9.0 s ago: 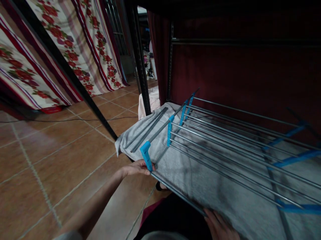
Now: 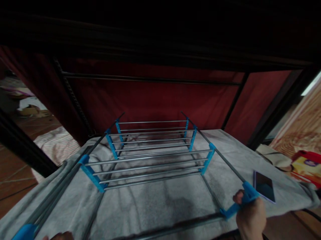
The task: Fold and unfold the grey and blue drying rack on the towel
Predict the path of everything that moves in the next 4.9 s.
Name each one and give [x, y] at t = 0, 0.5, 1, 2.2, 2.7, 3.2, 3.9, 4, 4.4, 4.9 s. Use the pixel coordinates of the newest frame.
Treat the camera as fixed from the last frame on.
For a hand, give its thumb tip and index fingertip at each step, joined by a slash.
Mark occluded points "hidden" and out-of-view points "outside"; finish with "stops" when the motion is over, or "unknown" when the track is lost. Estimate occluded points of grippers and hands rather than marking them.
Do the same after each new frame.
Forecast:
grey and blue drying rack: [153, 167] [156, 163] [157, 162] [156, 162] [160, 167] [160, 167] [161, 164] stops
right hand: [242, 194]/[242, 199] [259, 202]/[245, 196] [239, 208]/[231, 204] unknown

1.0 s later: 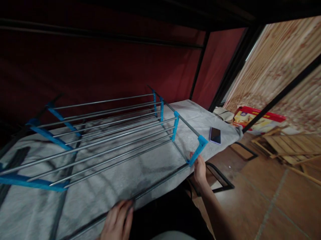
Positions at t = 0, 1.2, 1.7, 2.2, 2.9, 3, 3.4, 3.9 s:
left hand: [129, 211]/[131, 206] [155, 189]/[157, 186] outside [6, 229]/[6, 223] [65, 184]/[65, 181] [63, 184]/[65, 182] [62, 183]/[66, 183] [62, 183]/[67, 183]

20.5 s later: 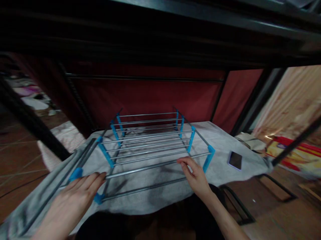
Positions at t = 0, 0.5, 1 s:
left hand: [90, 191]/[104, 180] [95, 182]/[99, 170] [72, 167]/[90, 170]
right hand: [181, 165]/[175, 163] [160, 170]/[154, 164] [164, 168]/[156, 165]

